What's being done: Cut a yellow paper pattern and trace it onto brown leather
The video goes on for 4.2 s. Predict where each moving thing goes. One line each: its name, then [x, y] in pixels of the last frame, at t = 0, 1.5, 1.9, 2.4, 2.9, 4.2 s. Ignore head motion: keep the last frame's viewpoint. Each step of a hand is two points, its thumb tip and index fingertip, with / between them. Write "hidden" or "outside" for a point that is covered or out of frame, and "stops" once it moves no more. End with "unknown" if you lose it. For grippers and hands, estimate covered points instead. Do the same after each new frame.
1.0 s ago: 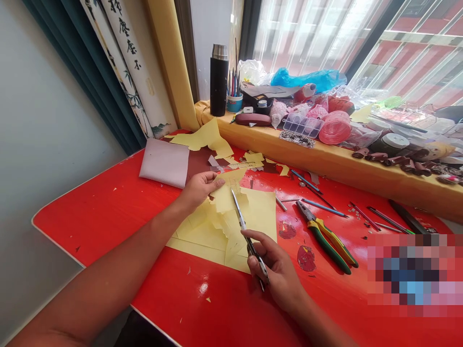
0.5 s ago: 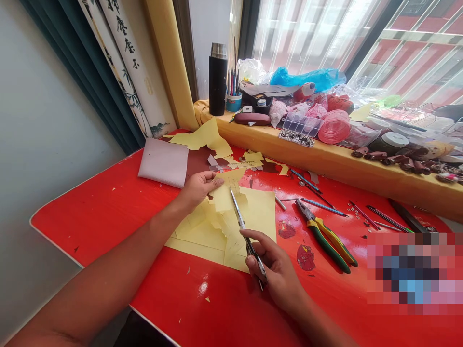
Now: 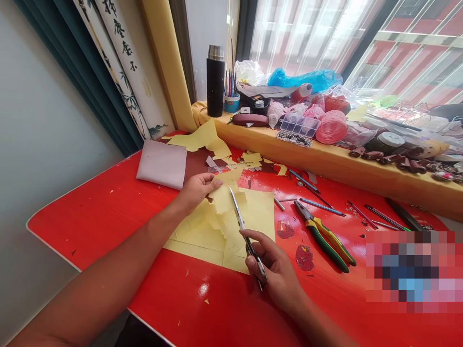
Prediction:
metal scissors: [245, 231] [254, 230] stops
left hand: [228, 182]/[223, 184] [233, 198]/[229, 202] [232, 198]/[228, 202] [232, 197]/[228, 202] [231, 192]/[226, 197] [231, 193]/[224, 198]
right hand: [246, 252]/[237, 235] [255, 243]/[245, 226] stops

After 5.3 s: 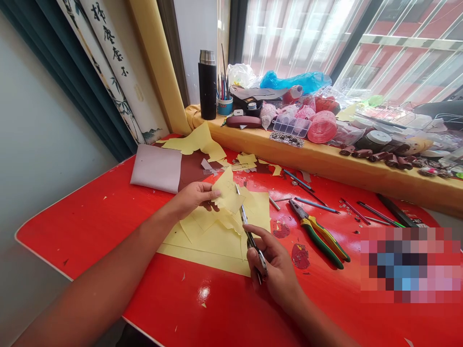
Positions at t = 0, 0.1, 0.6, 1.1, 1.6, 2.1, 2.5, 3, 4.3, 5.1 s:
metal scissors: [247, 230] [247, 230] [248, 231] [247, 231] [243, 232] [242, 233] [244, 231] [247, 229] [242, 232] [260, 223]
left hand: [226, 193]/[217, 199] [226, 194]/[217, 199] [223, 189]/[217, 196] [223, 188]/[215, 194] [219, 183]/[216, 188] [220, 183]/[214, 187] [222, 187]/[215, 190] [224, 190]/[218, 193] [218, 182]/[213, 184] [224, 189]/[218, 192]
right hand: [248, 243]/[240, 227] [248, 244]/[240, 228] [247, 243]/[240, 228] [247, 243]/[240, 228] [242, 248]/[237, 233] [241, 250]/[236, 235] [245, 246]/[238, 232] [247, 244]/[240, 229] [242, 248]/[235, 234] [257, 230]/[252, 223]

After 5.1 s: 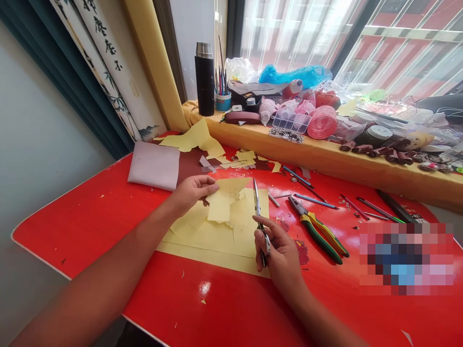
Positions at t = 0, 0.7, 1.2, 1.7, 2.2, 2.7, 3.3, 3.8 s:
metal scissors: [260, 220] [260, 218] [259, 218] [266, 218] [264, 217] [238, 229] [243, 226] [242, 225]
yellow paper pattern piece: [226, 200] [235, 224] [236, 228] [243, 226] [228, 192] [216, 179] [225, 183] [223, 183]
left hand: [222, 186]/[216, 189] [234, 202]/[227, 204] [238, 206]/[231, 209] [241, 211]/[229, 219] [224, 187]/[214, 195] [209, 171]/[204, 180] [219, 179]/[213, 189] [218, 179]/[212, 188]
right hand: [256, 227]/[251, 220] [254, 226]/[251, 222] [251, 229]/[253, 234] [258, 221]/[258, 228] [264, 226]/[258, 217] [242, 253]/[232, 231] [246, 245]/[238, 226] [246, 245]/[238, 225]

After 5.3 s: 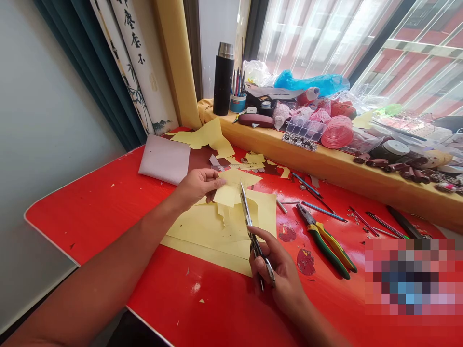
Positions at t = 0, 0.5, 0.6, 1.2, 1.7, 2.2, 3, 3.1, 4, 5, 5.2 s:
left hand: [229, 182]/[220, 187] [230, 183]/[221, 186] [230, 182]/[221, 186] [230, 183]/[221, 186] [229, 182]/[221, 186] [237, 192]/[229, 189] [235, 190]/[227, 189] [236, 191]/[228, 190] [233, 184]/[223, 181] [229, 180]/[221, 180] [229, 179]/[221, 180]

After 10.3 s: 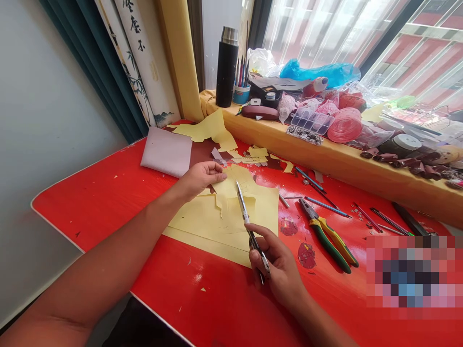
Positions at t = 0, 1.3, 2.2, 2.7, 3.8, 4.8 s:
metal scissors: [248, 226] [248, 225] [248, 226] [248, 226] [254, 225] [285, 219]
yellow paper pattern piece: [232, 182] [232, 183] [232, 183] [232, 183] [229, 169] [264, 215]
left hand: [232, 176]/[223, 175] [230, 177]/[222, 176] [232, 178]/[223, 177] [232, 178]/[222, 176] [225, 167]/[218, 168] [258, 223]/[258, 217]
right hand: [250, 246]/[243, 228] [250, 246]/[242, 228] [250, 246]/[243, 228] [250, 246]/[242, 229] [253, 244]/[246, 226] [280, 218]/[275, 209]

